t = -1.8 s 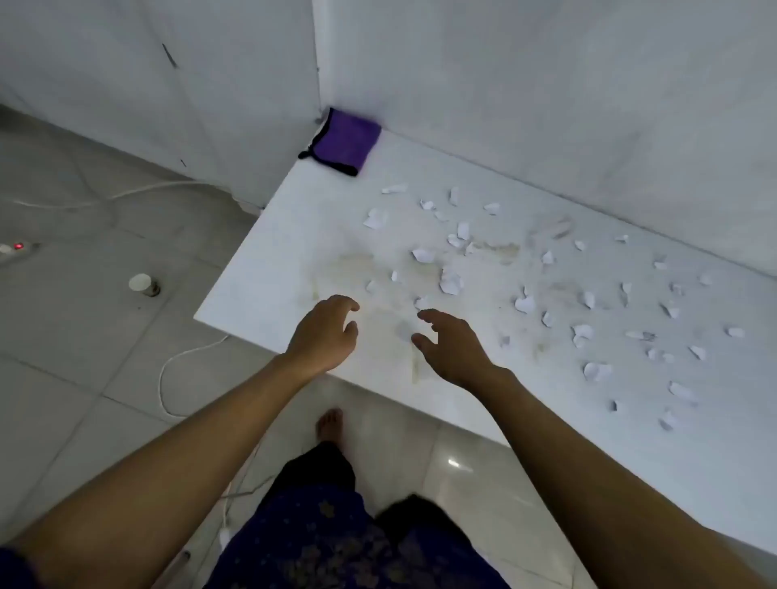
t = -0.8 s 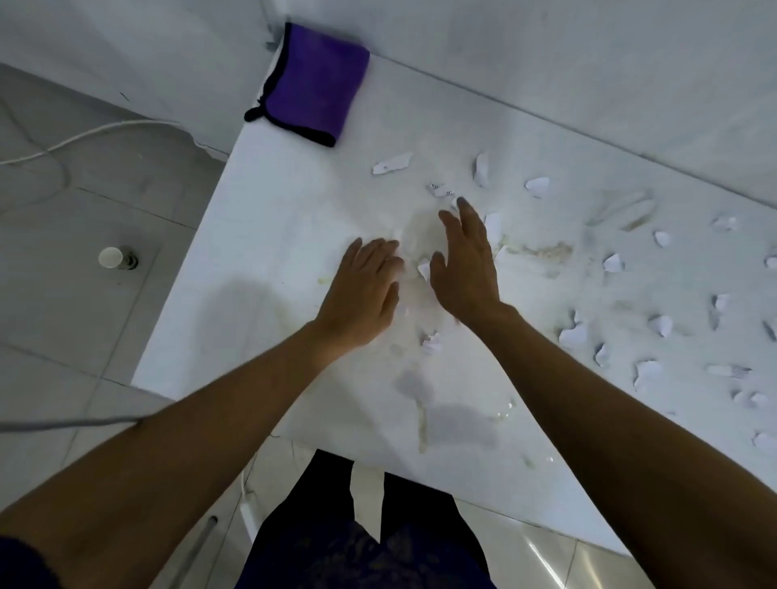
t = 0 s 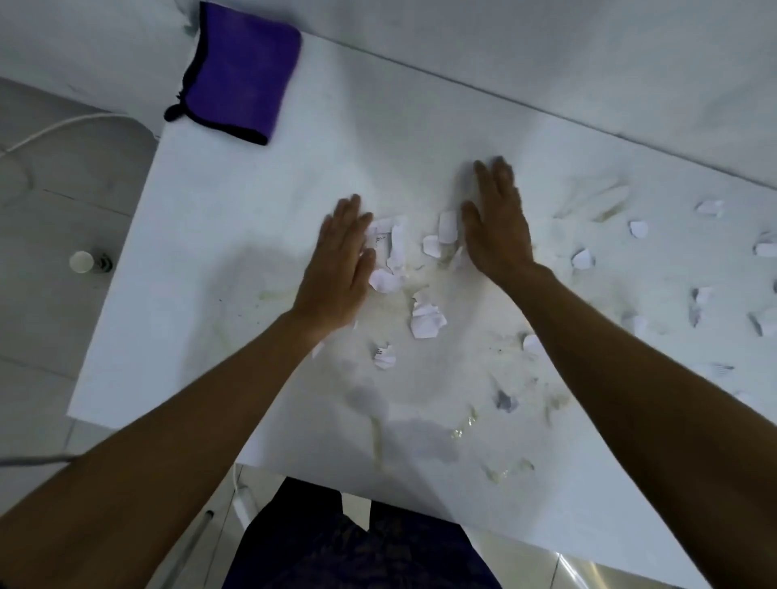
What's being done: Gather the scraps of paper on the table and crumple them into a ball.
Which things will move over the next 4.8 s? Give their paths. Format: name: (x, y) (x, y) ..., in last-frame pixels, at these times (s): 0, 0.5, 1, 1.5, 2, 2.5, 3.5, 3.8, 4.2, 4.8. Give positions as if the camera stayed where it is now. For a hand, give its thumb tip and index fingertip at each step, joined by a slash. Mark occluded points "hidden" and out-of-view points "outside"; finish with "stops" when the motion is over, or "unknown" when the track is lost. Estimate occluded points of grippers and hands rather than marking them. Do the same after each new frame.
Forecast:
white paper scraps: (407, 255) (417, 329) (452, 348) (435, 347) (465, 358) (476, 364) (477, 376) (480, 370) (492, 362) (477, 361)
left hand: (367, 248)/(369, 214) (410, 360)/(409, 315) (348, 390)/(327, 344) (420, 355)/(418, 311) (465, 358)/(473, 318) (446, 345)/(456, 321) (491, 466)/(507, 436) (479, 423)/(466, 375) (496, 399)/(482, 360) (635, 385)/(646, 346)
right hand: (471, 206)/(484, 166) (429, 346)/(420, 312) (430, 366)/(411, 342) (448, 345)/(446, 306) (483, 372)/(500, 332) (568, 323)/(548, 310) (579, 450)/(607, 404) (589, 415)/(577, 359) (596, 398)/(593, 344) (708, 389)/(713, 344)

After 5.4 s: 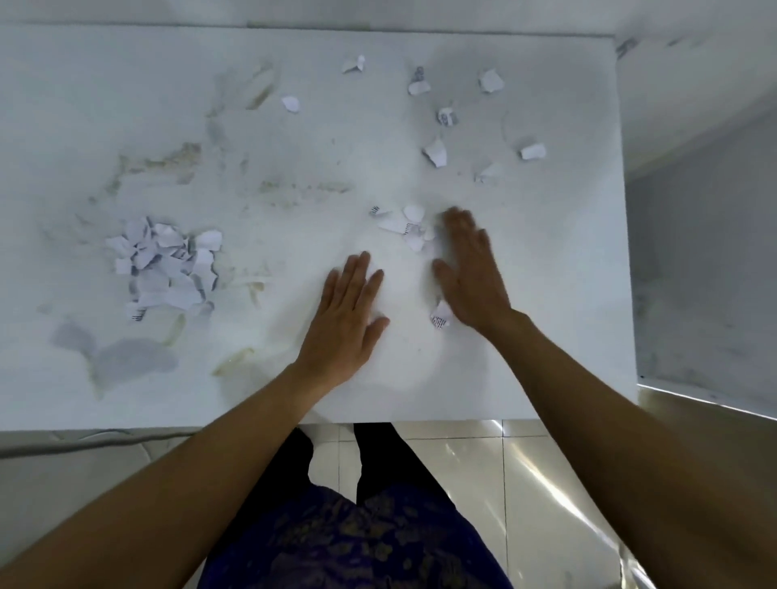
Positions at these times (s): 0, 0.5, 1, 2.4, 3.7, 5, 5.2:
left hand: (383, 314)/(374, 270) (368, 263)/(356, 223) (376, 305)/(389, 263) (134, 287)/(143, 274) (332, 328)/(340, 322) (230, 216)/(239, 204) (315, 174)/(307, 145)
right hand: (439, 262)/(450, 214) (411, 217)/(415, 184) (454, 341)/(469, 270) (182, 277)/(171, 259) (408, 333)/(396, 329) (323, 234)/(325, 205) (424, 209)/(435, 178)

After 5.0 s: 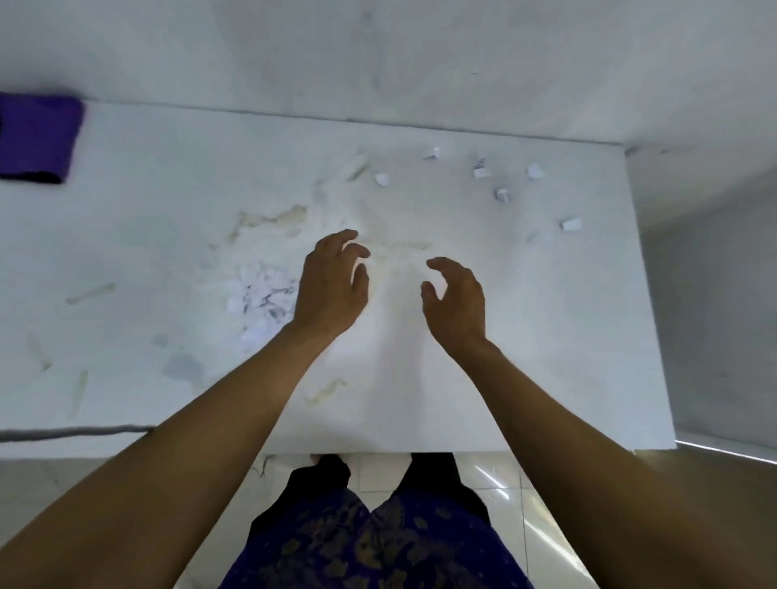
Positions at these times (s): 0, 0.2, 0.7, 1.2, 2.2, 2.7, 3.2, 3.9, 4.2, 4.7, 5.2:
left hand: (359, 268)/(363, 258) (417, 237)/(409, 215) (462, 205)/(442, 176) (490, 181)/(479, 160) (496, 237)/(505, 216) (495, 242)/(499, 241) (385, 282)/(392, 277) (248, 339)/(220, 301) (275, 362)/(239, 290) (234, 306)/(216, 276) (246, 325)/(225, 284)
right hand: (429, 284)/(430, 262) (501, 268)/(509, 244) (532, 235)/(558, 206) (521, 187)/(532, 163) (523, 230)/(503, 198) (555, 248)/(544, 243) (437, 286)/(425, 283) (308, 341)/(307, 296) (283, 361)/(296, 309) (297, 351)/(309, 290) (290, 321)/(294, 272)

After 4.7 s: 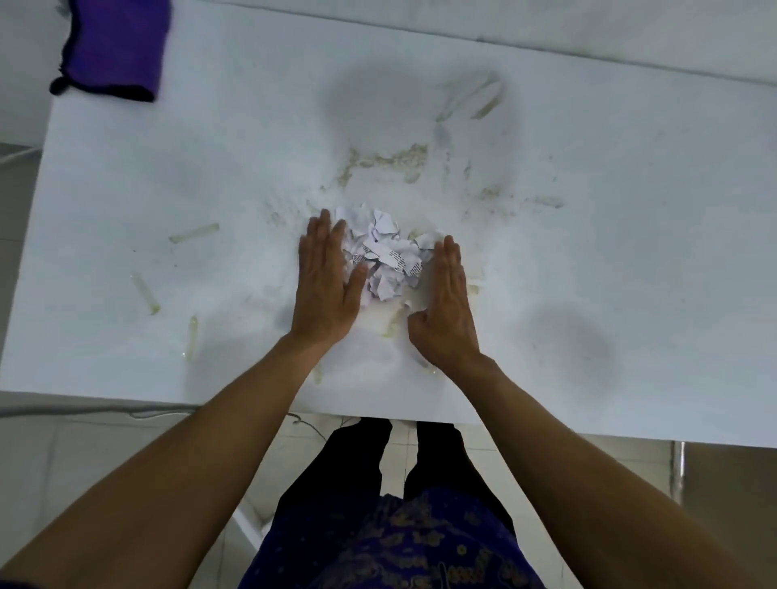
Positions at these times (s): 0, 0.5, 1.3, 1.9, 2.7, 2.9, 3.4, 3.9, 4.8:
left hand: (361, 258)/(339, 222) (372, 280)/(349, 232) (339, 332)/(339, 313) (309, 353)/(304, 340) (309, 346)/(306, 352) (312, 345)/(311, 354) (378, 246)/(365, 253) (382, 305)/(381, 294) (343, 389)/(343, 367)
right hand: (423, 314)/(444, 246) (419, 280)/(426, 223) (427, 321)/(427, 306) (398, 339)/(397, 340) (387, 256)/(387, 265) (378, 261)/(387, 263) (392, 257)/(408, 257) (431, 286)/(430, 280) (407, 368)/(408, 370)

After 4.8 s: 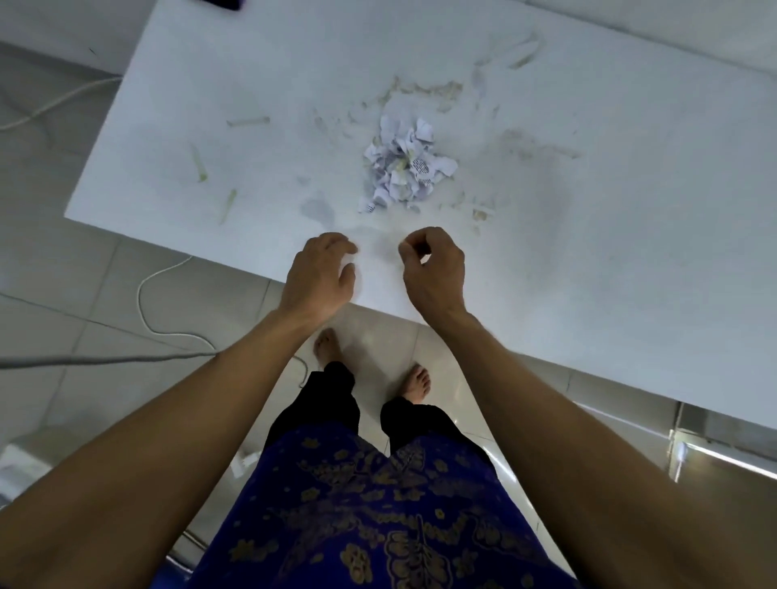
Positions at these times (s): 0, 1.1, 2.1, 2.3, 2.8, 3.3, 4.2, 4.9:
yellowish tape strip: (248, 121) (248, 121) (248, 121) (248, 121) (248, 121) (271, 117) (304, 115) (412, 145)
yellowish tape strip: (199, 164) (199, 164) (199, 164) (199, 164) (199, 164) (188, 154) (231, 115) (385, 134)
yellowish tape strip: (228, 205) (230, 113) (399, 140) hidden hidden hidden hidden hidden
left hand: (348, 266)/(352, 250) (230, 112)/(229, 121) (392, 137)/(385, 135) (384, 135)/(384, 131) (283, 115)/(274, 129) (201, 173)/(197, 172) (224, 113)/(219, 116) (369, 130)/(377, 134)
right hand: (408, 250)/(408, 251) (290, 148)/(286, 153) (427, 145)/(426, 141) (432, 153)/(435, 130) (333, 116)/(331, 110) (268, 120)/(277, 125) (313, 116)/(309, 117) (424, 151)/(419, 141)

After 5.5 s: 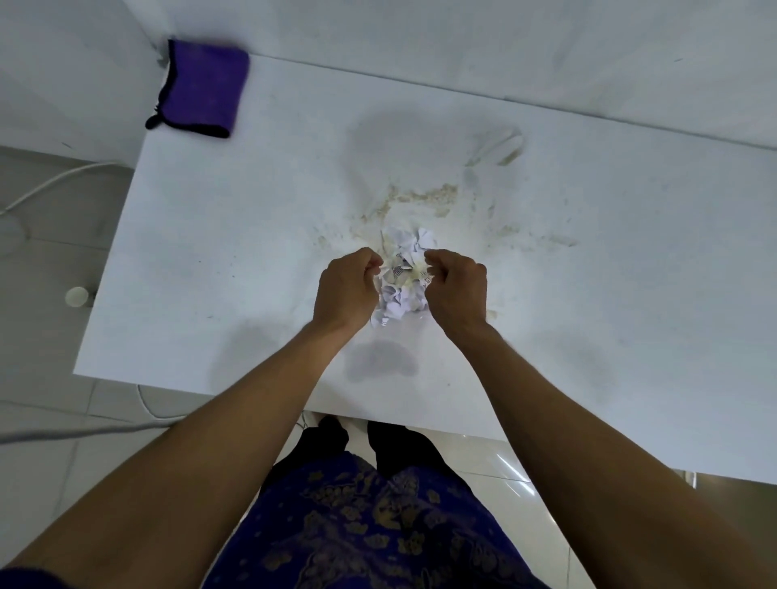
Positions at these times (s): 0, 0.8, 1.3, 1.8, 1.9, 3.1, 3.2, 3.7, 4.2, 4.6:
white paper scraps: (403, 274) (397, 273) (396, 272) (387, 272) (383, 275) (377, 282) (377, 281) (348, 277) (338, 308) (332, 327)
left hand: (362, 270)/(376, 267) (358, 271)/(367, 267) (353, 273)/(367, 270) (370, 256)/(403, 265) (368, 260)/(401, 272) (375, 253)/(386, 263) (372, 250)/(384, 264) (341, 254)/(349, 260) (332, 276)/(341, 293) (326, 295)/(333, 310)
right hand: (445, 278)/(427, 258) (405, 287)/(407, 249) (415, 290)/(410, 289) (387, 287)/(375, 280) (383, 294)/(375, 280) (388, 282)/(384, 284) (387, 281)/(380, 281) (403, 267)/(398, 242) (378, 326)/(375, 288) (385, 341)/(371, 333)

